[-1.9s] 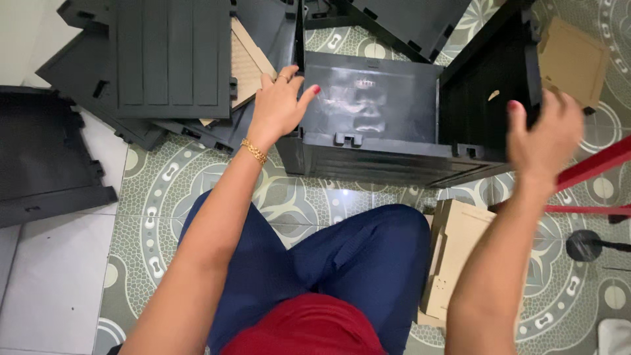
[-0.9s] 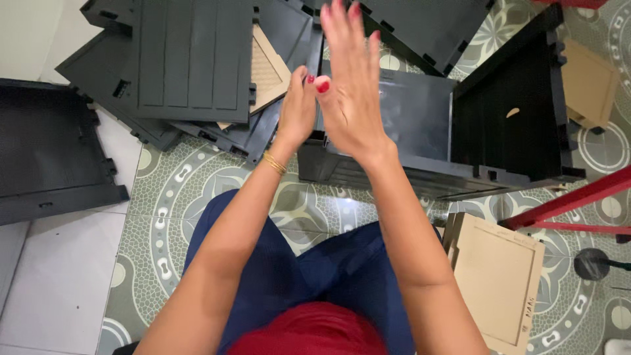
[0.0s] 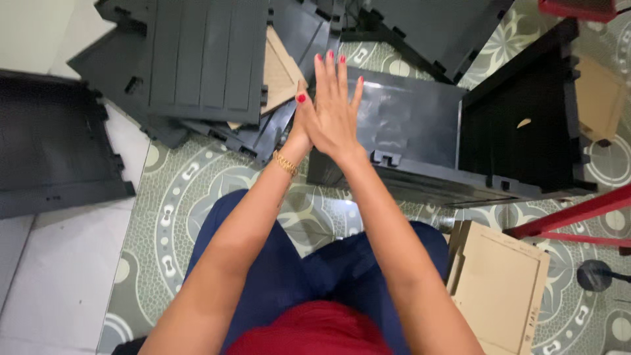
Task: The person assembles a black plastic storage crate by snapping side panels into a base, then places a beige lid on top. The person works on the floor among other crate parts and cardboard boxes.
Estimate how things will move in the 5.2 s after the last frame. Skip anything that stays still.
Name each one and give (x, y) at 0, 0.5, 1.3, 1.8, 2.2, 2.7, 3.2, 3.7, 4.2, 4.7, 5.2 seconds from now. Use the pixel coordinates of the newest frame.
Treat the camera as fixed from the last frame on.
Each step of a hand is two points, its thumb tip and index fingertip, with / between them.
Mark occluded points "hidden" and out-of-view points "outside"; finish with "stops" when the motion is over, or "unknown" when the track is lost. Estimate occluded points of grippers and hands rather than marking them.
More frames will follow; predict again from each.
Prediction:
left hand: (316, 91)/(313, 76) (339, 108)/(320, 80) (328, 121)/(334, 80) (330, 121)/(329, 82) (332, 115)/(330, 79) (356, 135)/(347, 130) (347, 127)/(335, 139) (352, 132)/(343, 143) (347, 126)/(341, 142) (349, 129)/(342, 142) (355, 110)/(355, 83)
right hand: (301, 95)/(321, 57) (351, 150)/(375, 157) (353, 151)/(376, 163) (357, 148)/(376, 163) (359, 144)/(377, 160) (361, 141)/(377, 156) stops

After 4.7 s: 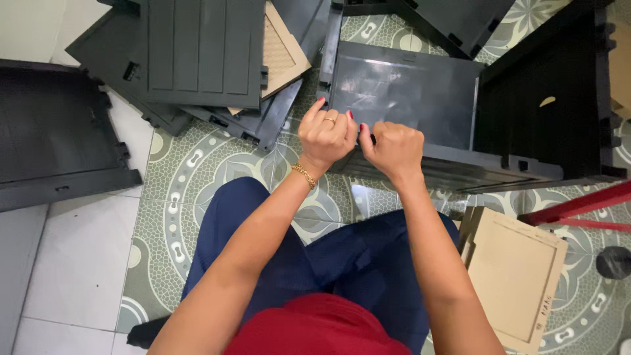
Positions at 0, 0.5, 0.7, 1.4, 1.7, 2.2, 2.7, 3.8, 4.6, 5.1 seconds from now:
left hand: (347, 112)/(340, 126) (352, 90)/(351, 60) (379, 72)/(372, 26) (386, 78)/(369, 31) (364, 109)/(333, 68) (344, 95)/(343, 82) (334, 108)/(335, 93) (332, 73)/(330, 93) (324, 96)/(332, 115) (337, 107)/(333, 117)

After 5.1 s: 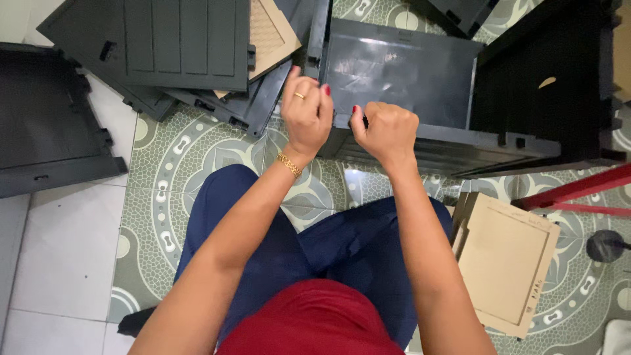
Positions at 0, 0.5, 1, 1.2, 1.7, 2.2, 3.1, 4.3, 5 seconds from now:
left hand: (326, 85)/(322, 96) (334, 94)/(329, 78) (326, 89)/(321, 97) (304, 75)/(306, 92) (336, 99)/(328, 90) (335, 107)/(329, 112) (334, 114)/(331, 113) unknown
right hand: (356, 106)/(371, 122) (369, 99)/(373, 84) (368, 101)/(359, 97) (369, 103)/(360, 103) (370, 103)/(364, 103) (370, 107)/(364, 107) (372, 106)/(369, 105) (372, 111)/(371, 106) (371, 112)/(368, 105)

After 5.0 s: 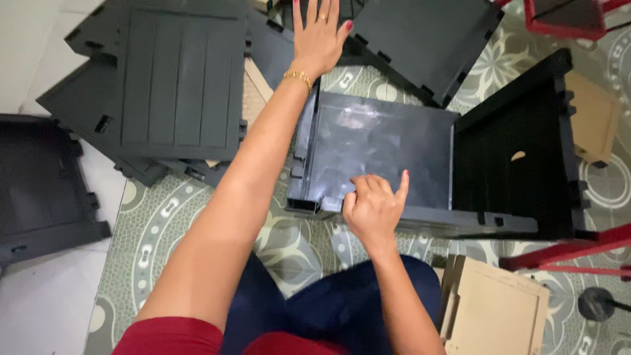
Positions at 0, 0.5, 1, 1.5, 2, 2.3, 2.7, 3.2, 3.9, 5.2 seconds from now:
black plastic crate, partly assembled: (410, 162) (409, 163) (414, 161) (413, 157) (415, 157) (415, 157) (415, 158) (417, 158) (416, 166) (423, 174)
left hand: (348, 21)/outside (345, 24)/outside (334, 30)/(314, 7) (320, 70)/(307, 38) (320, 67)/(313, 36) (318, 66)/(312, 35) (322, 66)/(310, 36) (321, 63)/(310, 32) (339, 144)/(324, 114) (354, 159)/(339, 138)
right hand: (355, 189)/(353, 181) (356, 189)/(353, 181) (359, 188)/(355, 181) (358, 189)/(354, 183) (357, 188)/(355, 183) (357, 188)/(354, 183) (356, 189)/(355, 182) (357, 189)/(354, 183) (355, 188)/(354, 184) (389, 181)/(384, 177)

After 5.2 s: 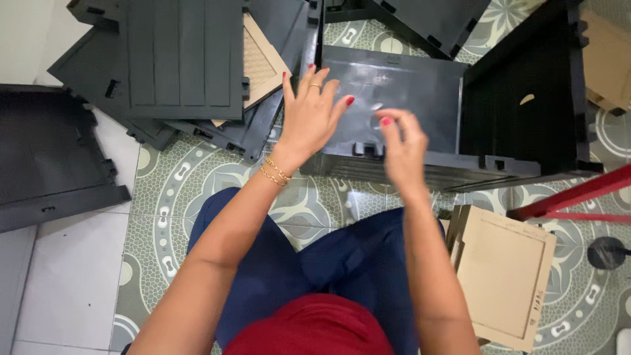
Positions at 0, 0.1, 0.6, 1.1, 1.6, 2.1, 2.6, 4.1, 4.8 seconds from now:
left hand: (351, 101)/(336, 81) (368, 113)/(355, 93) (451, 173)/(446, 136) (453, 168)/(438, 150) (458, 168)/(440, 151) (456, 172)/(446, 147) (448, 171)/(447, 148) stops
right hand: (385, 119)/(380, 116) (414, 114)/(412, 112) (583, 122)/(596, 129) (575, 123)/(580, 138) (569, 122)/(579, 142) (560, 121)/(578, 140) (592, 110)/(595, 125) (559, 124)/(576, 128) (558, 120)/(577, 128)

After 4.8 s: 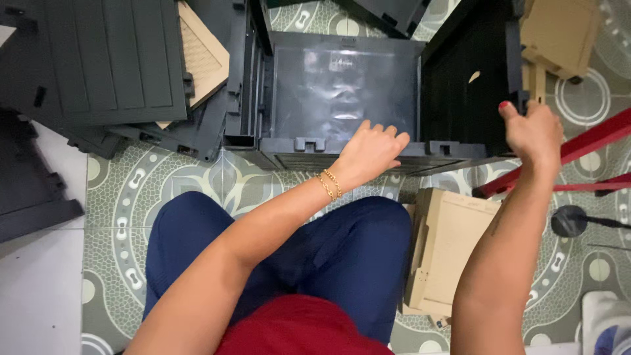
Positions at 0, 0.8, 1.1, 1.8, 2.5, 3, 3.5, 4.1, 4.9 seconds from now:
black plastic crate, partly assembled: (363, 99) (360, 96) (346, 87) (344, 80) stops
left hand: (396, 164)/(394, 142) (382, 165)/(381, 145) (351, 148)/(350, 123) (375, 139)/(363, 96) (439, 169)/(428, 145) (438, 174)/(427, 147) (436, 173)/(426, 146) (435, 175)/(422, 144) (370, 101)/(348, 92)
right hand: (503, 104)/(523, 111) (498, 115)/(511, 131) (471, 118)/(480, 140) (453, 116)/(458, 135) (465, 110)/(454, 125) (466, 97)/(502, 67) (491, 93)/(522, 67) (438, 101)/(461, 85) (454, 98)/(498, 62)

